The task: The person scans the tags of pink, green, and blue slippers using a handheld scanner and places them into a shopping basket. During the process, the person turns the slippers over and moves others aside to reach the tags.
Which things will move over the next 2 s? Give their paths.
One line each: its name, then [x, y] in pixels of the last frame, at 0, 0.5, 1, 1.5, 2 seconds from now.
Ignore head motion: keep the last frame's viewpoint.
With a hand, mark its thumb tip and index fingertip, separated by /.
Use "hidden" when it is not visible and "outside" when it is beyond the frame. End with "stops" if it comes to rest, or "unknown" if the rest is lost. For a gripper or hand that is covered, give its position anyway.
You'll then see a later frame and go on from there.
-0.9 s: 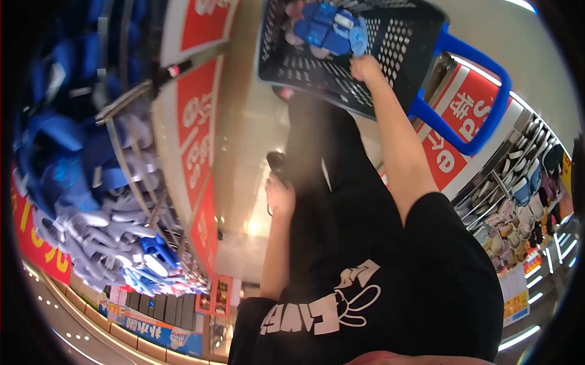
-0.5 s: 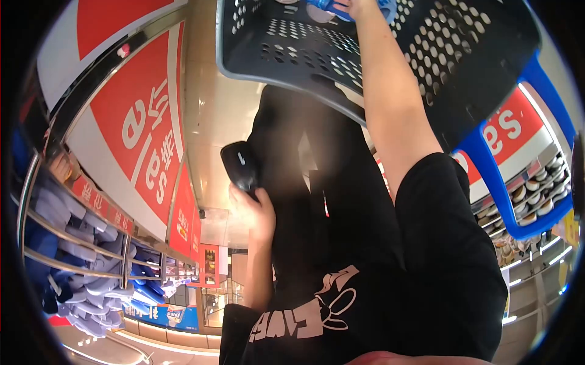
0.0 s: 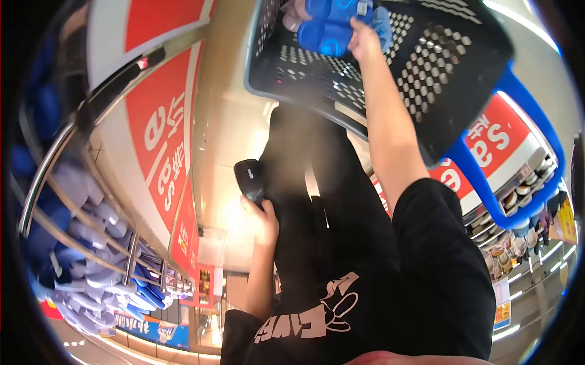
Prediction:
pair of dark blue slippers: [331, 24] [361, 353] hidden hidden hidden
black handheld barcode scanner: [250, 180] [277, 227] [247, 252] [149, 254] [110, 333]
left hand: [262, 202]/[246, 193] [284, 248]/[272, 233] [256, 263]/[249, 251] [164, 269]/[160, 256] [130, 348]/[125, 339]
right hand: [351, 18]/[349, 19] outside/[462, 338] unknown

